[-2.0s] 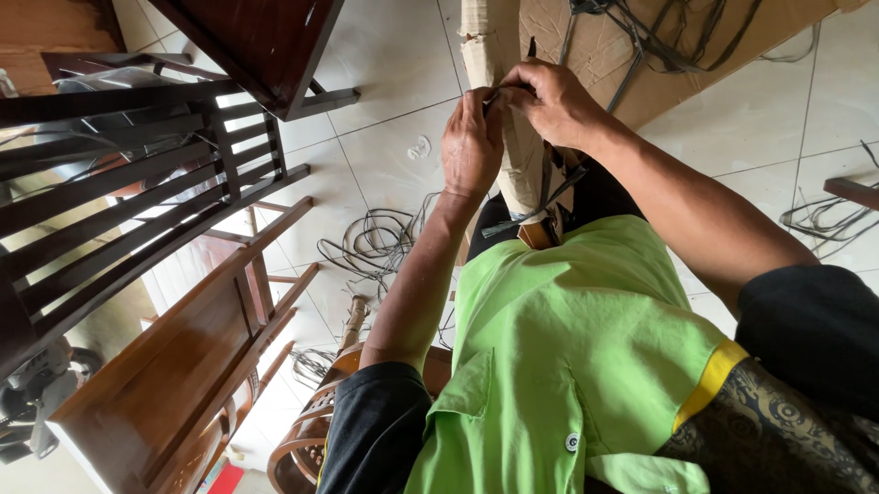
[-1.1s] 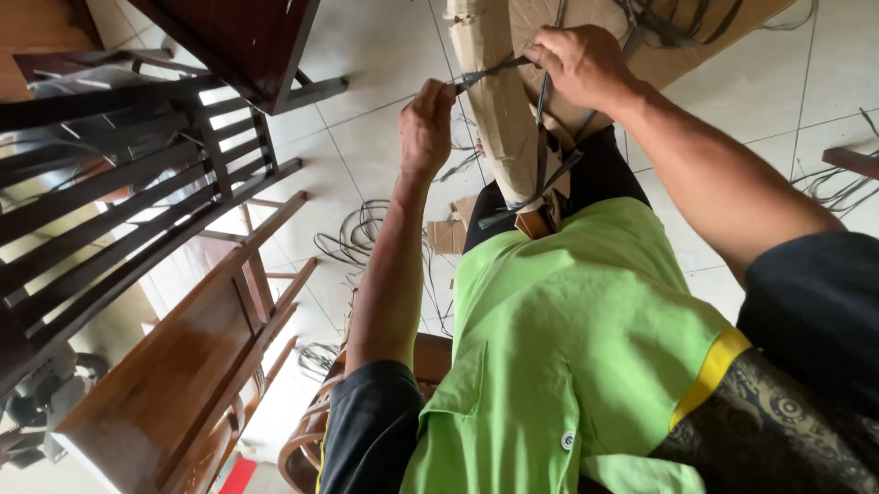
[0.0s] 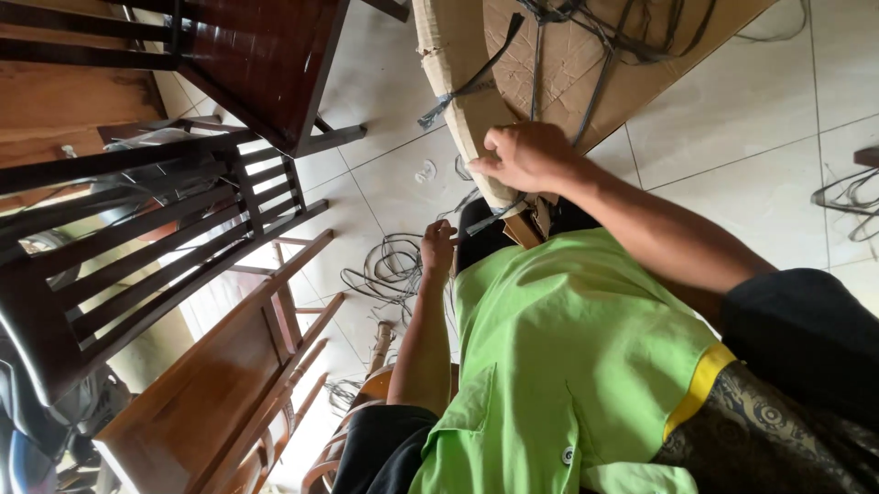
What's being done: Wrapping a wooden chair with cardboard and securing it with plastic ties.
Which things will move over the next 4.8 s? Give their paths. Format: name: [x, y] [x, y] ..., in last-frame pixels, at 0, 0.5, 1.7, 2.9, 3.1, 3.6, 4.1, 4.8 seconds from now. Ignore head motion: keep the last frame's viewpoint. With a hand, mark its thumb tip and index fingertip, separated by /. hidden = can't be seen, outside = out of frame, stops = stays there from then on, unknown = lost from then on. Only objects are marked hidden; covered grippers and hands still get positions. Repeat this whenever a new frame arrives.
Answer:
cardboard-wrapped wooden chair: [549, 69] [534, 72] [515, 66] [516, 12] outside outside outside outside
black plastic tie: hidden hidden hidden hidden hidden hidden [573, 45] outside
left hand: [450, 223]/[449, 223] [408, 214]/[408, 212] [319, 70]/[321, 62] outside outside outside outside outside
right hand: [479, 156]/[494, 151] [487, 171]/[488, 147] [480, 175]/[490, 156] [434, 189]/[453, 174] [438, 186]/[456, 162] [581, 61]/[582, 62] [607, 36]/[599, 44] outside

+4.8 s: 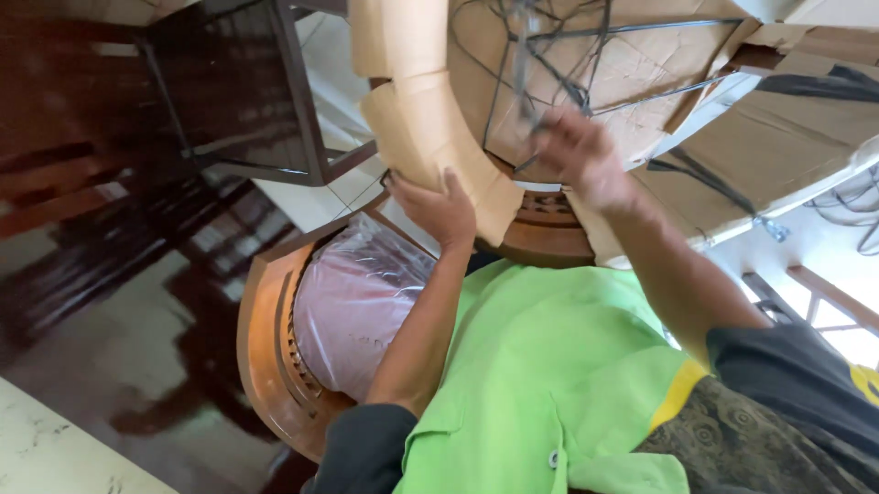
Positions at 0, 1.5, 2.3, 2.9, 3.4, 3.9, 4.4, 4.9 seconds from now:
black plastic tie: [526, 96] [457, 196] [508, 107] [468, 108] [441, 108] [441, 113] [398, 162] [381, 160]
left hand: [443, 176]/[390, 180] [453, 198]/[455, 201] [407, 203]/[405, 191] [442, 194]/[426, 169] [442, 137]/[452, 138] [448, 120]/[465, 119] [343, 172]/[356, 175] [348, 160]/[363, 161]
right hand: [534, 136]/[527, 123] [454, 223]/[455, 193] [525, 130]/[515, 130] [478, 126]/[468, 122] [469, 137]/[475, 142] [486, 148]/[491, 149] [475, 128]/[483, 131] [462, 127]/[466, 143]

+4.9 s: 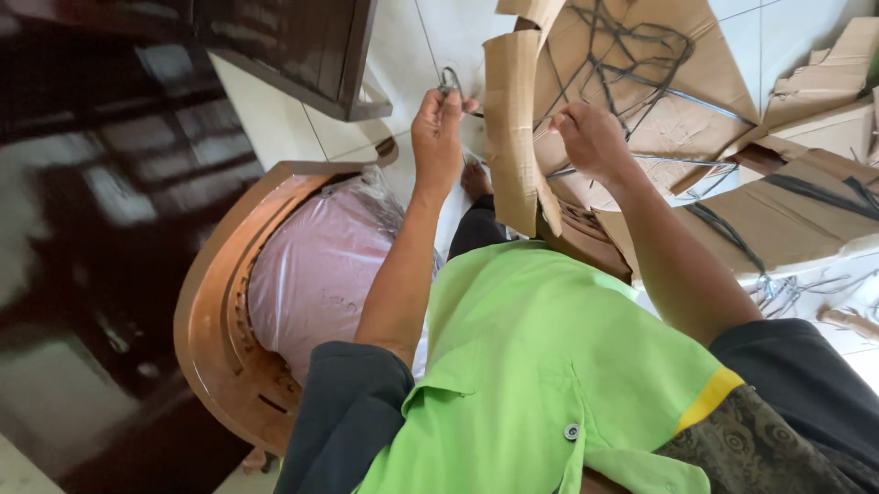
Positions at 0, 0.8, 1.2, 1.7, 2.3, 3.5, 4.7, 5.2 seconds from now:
black plastic tie: [474, 114] [483, 131] [500, 120] [523, 107] [496, 114] [507, 128] [501, 142] [498, 144]
left hand: [456, 98]/[466, 105] [468, 92]/[481, 109] [509, 133]/[511, 136] [514, 110]/[510, 149] [492, 97]/[488, 83] [490, 104]/[490, 123] [516, 163]/[499, 142] [486, 147]/[477, 167]
right hand: [560, 116]/[549, 133] [542, 118]/[546, 132] [518, 111]/[525, 129] [529, 118]/[532, 121] [504, 132]/[504, 110] [513, 132]/[514, 119] [506, 136]/[505, 143] [509, 133]/[530, 138]

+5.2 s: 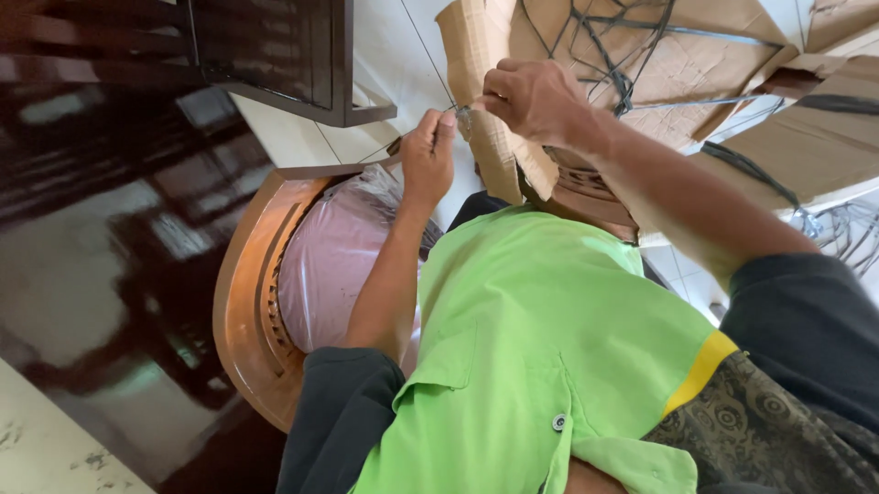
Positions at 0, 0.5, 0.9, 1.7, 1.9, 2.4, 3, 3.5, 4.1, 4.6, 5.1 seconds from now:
cardboard-wrapped wooden chair: [639, 93] [639, 93] [639, 93] [648, 84] [621, 83] [612, 89] [637, 122] stops
black plastic tie: [464, 113] [462, 97] [476, 100] [486, 92] stops
black plastic tie: hidden hidden hidden hidden [598, 60] [650, 54] [732, 78] [533, 179] [563, 234] [671, 227] [641, 259]
left hand: [449, 117]/[447, 140] [398, 99]/[405, 124] [402, 75]/[402, 101] [482, 77]/[445, 75] [477, 80]/[445, 79] [472, 81]/[441, 78] [499, 73]/[455, 60] [438, 101]/[470, 103] [517, 216]/[499, 183] [564, 264]/[563, 278] [613, 277]/[617, 285]
right hand: [475, 100]/[500, 102] [548, 52]/[533, 62] [537, 37]/[549, 55] [554, 74]/[546, 91] [606, 84]/[602, 79] [649, 46]/[641, 45] [736, 82]/[738, 70] [632, 222]/[616, 214] [628, 240]/[622, 245] [877, 167]/[828, 172] [682, 210]/[659, 194]

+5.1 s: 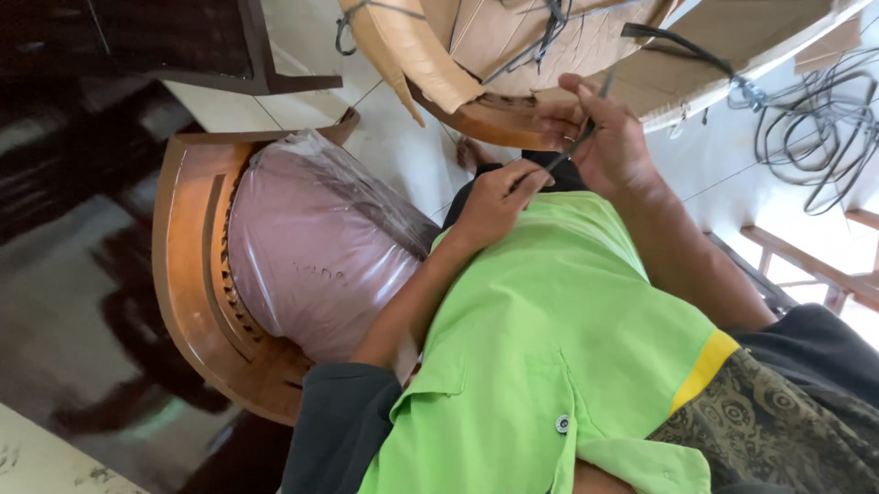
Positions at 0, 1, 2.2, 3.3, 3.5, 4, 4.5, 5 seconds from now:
cardboard-wrapped wooden chair: [563, 48] [563, 48] [550, 28] outside outside outside outside outside
black plastic tie: [566, 151] [652, 121] [692, 136] [781, 172] [747, 223] [843, 39] outside outside
left hand: [538, 176]/[547, 187] [416, 175]/[426, 185] [462, 111]/[459, 138] [448, 128]/[441, 133] [446, 123]/[432, 127] [471, 111]/[436, 127] outside [750, 17]/[722, 23]
right hand: [597, 81]/[574, 73] [865, 76]/[860, 80] outside [761, 213]/[762, 205] [747, 219]/[735, 220] [854, 65]/[835, 64] outside outside

